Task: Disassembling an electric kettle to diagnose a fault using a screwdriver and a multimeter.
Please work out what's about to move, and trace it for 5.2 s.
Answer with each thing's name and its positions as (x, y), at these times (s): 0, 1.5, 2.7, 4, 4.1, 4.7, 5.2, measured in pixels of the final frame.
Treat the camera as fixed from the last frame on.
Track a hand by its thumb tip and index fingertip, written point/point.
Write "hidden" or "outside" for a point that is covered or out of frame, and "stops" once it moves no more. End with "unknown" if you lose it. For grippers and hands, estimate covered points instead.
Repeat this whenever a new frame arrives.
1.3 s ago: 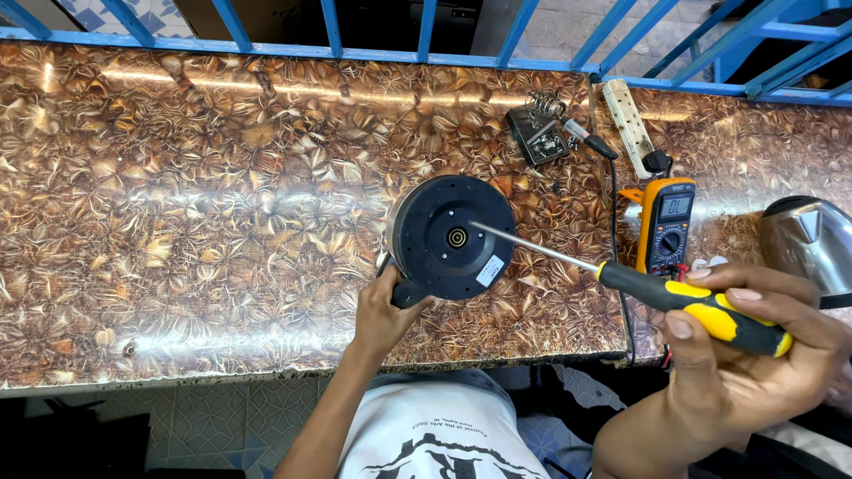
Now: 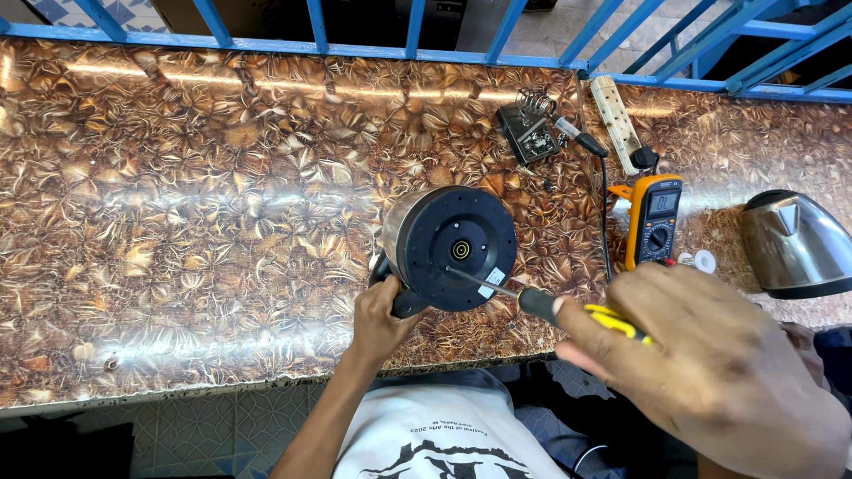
steel electric kettle with black base: (450, 249) (474, 272) (462, 264) stops
yellow and black screwdriver: (543, 305) (582, 301) (540, 277) (541, 236) (551, 238) (573, 255) (563, 277)
small silver screw: (447, 269) (483, 277) (457, 255) (459, 250) (470, 260) (473, 262) (468, 275)
left hand: (435, 305)/(408, 297) (461, 329)/(442, 324) (452, 324)/(436, 311) (454, 318)/(432, 309) (456, 322)/(441, 310) (458, 319)/(432, 319) (458, 322)/(436, 318)
right hand: (567, 356)/(570, 314) (642, 326)/(680, 312) (666, 324)/(646, 306) (683, 243)/(607, 240) (701, 213)/(601, 244) (748, 296)/(622, 223) (603, 277)/(616, 232)

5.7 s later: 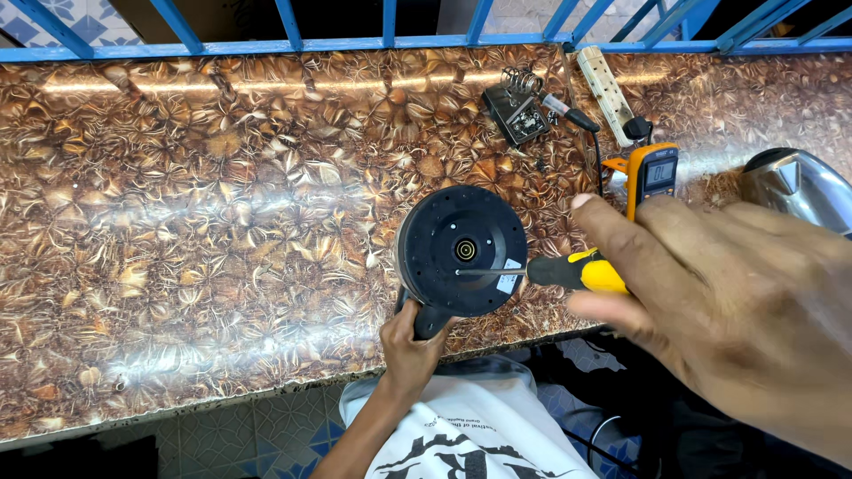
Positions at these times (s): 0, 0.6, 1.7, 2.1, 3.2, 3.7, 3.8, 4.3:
steel electric kettle with black base: (461, 251) (458, 250) (459, 252) (459, 250) (465, 248) (450, 245) (444, 246) (438, 248)
yellow and black screwdriver: (549, 271) (550, 250) (557, 277) (581, 278) (632, 275) (666, 249) (633, 249) (580, 258)
small silver screw: (457, 271) (472, 265) (479, 266) (474, 269) (478, 266) (513, 205) (528, 191) (519, 200)
left hand: (457, 316)/(436, 305) (453, 315)/(430, 312) (455, 315)/(433, 307) (453, 315)/(429, 317) (458, 312)/(431, 313) (446, 311)/(424, 311) (441, 313)/(420, 310) (437, 314)/(412, 286)
right hand: (567, 305)/(583, 212) (551, 342)/(543, 255) (610, 340)/(551, 301) (616, 345)/(594, 288) (698, 296)/(702, 287) (727, 271)/(746, 266) (673, 272)/(684, 267) (609, 280)/(615, 277)

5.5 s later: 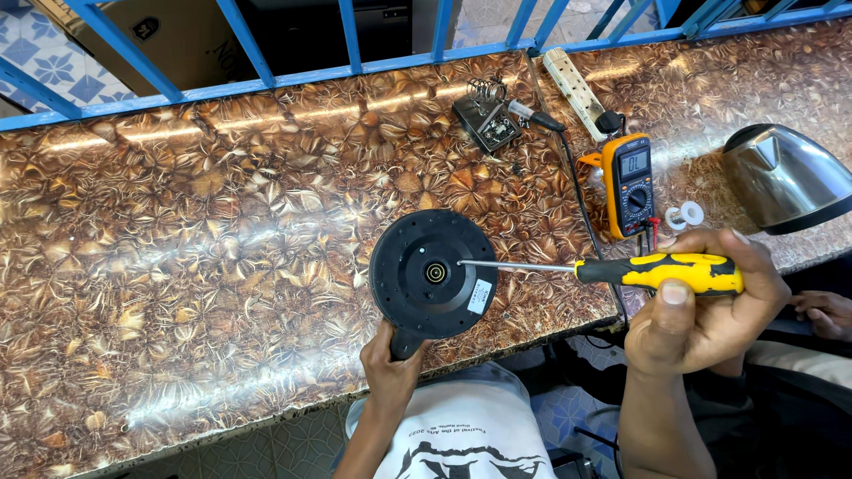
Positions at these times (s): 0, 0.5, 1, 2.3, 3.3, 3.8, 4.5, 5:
steel electric kettle with black base: (431, 274) (444, 278) (441, 280) (426, 273) (416, 266) (413, 264) (423, 265) (424, 264)
yellow and black screwdriver: (599, 270) (572, 271) (538, 272) (527, 243) (505, 226) (510, 226) (502, 226) (520, 232)
small silver screw: (459, 262) (469, 265) (458, 260) (439, 251) (424, 248) (424, 249) (433, 253) (439, 253)
left hand: (431, 336)/(410, 325) (438, 336)/(419, 339) (435, 337)/(416, 342) (429, 333)/(407, 329) (421, 331)/(401, 334) (419, 329)/(403, 325) (428, 329)/(409, 320) (430, 328)/(409, 317)
right hand: (681, 286)/(734, 244) (606, 263)/(658, 236) (678, 297)/(635, 287) (671, 240)/(579, 244) (659, 215)/(569, 192) (654, 223)/(571, 187) (586, 170)/(551, 223) (536, 233)/(596, 224)

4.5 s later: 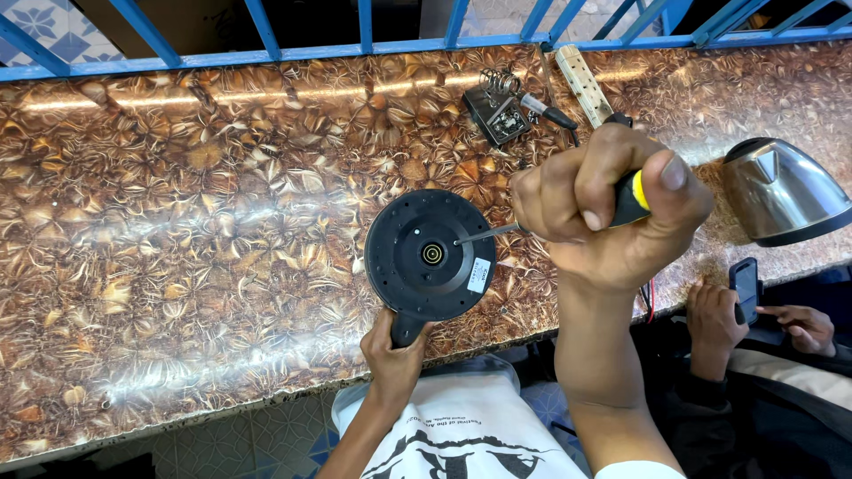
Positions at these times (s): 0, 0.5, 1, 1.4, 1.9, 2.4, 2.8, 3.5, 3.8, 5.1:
yellow and black screwdriver: (549, 218) (550, 226) (536, 217) (522, 219) (535, 201) (524, 226) (530, 221) (539, 233) (554, 217) (542, 198)
small silver screw: (455, 242) (450, 245) (441, 247) (436, 247) (444, 247) (444, 248) (445, 249) (451, 247) (453, 243) hidden
right hand: (654, 164)/(598, 218) (569, 229)/(629, 223) (597, 217)/(564, 185) (630, 219)/(529, 229) (546, 245)/(558, 151) (604, 255)/(536, 230) (553, 271)/(539, 172) (602, 261)/(540, 248) (595, 240)/(590, 193) (528, 207)/(526, 200)

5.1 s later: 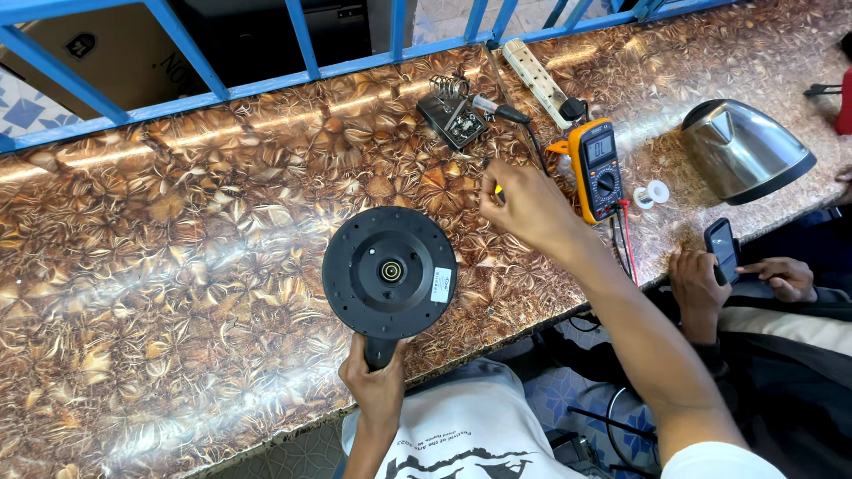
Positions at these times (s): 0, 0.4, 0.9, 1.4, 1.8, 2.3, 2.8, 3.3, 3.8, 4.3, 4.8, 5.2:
steel electric kettle with black base: (389, 273) (398, 273) (395, 274) (406, 276) (418, 281) (420, 282) (397, 272) (401, 270) (394, 267) (402, 265) stops
yellow and black screwdriver: (501, 194) (494, 194) (425, 213) (395, 215) (384, 213) (364, 192) (377, 194) (331, 171) (355, 194) (324, 176) (383, 207) (393, 208)
small silver screw: (371, 251) (371, 251) (371, 251) (380, 252) (396, 256) (400, 255) (371, 246) (373, 245) (366, 242) (373, 242) (395, 248) (389, 246)
left hand: (403, 338)/(385, 333) (409, 339)/(389, 335) (405, 340)/(384, 334) (413, 339)/(391, 324) (424, 342)/(399, 345) (427, 345)/(401, 346) (409, 336)/(385, 324) (412, 332)/(391, 325) (409, 331)/(387, 329) (415, 330)/(391, 327) (423, 335)/(397, 329) (417, 333)/(390, 317)
right hand: (489, 205)/(486, 199) (477, 204)/(482, 190) (550, 153)/(533, 166) (499, 146)/(498, 159) (414, 165)/(436, 153) (370, 162)/(383, 211) (414, 146)/(389, 202) (369, 105)/(342, 144) (420, 111)/(352, 193) (369, 82)/(348, 151) (508, 156)/(365, 181) (500, 183)/(393, 182)

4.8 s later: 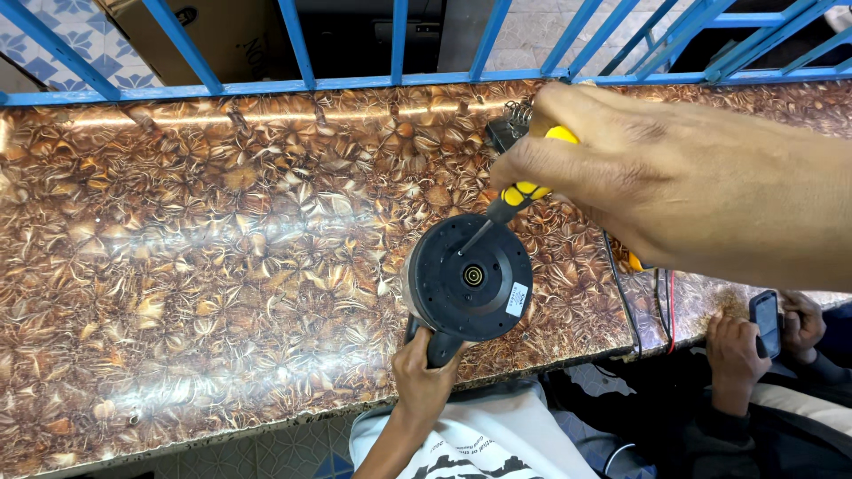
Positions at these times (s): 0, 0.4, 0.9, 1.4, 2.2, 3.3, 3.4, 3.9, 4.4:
yellow and black screwdriver: (506, 208) (516, 210) (532, 220) (529, 222) (538, 216) (547, 235) (556, 236) (587, 240) (693, 236)
small silver screw: (459, 253) (453, 254) (459, 255) (456, 254) (458, 263) (465, 268) (466, 268) (477, 265) (532, 221)
right hand: (639, 183)/(498, 181) (625, 206)/(528, 186) (592, 194)/(519, 161) (617, 209)/(533, 196) (627, 226)/(523, 231) (604, 259)/(544, 212) (594, 255)/(560, 190) (634, 253)/(620, 222) (780, 234)/(781, 231)

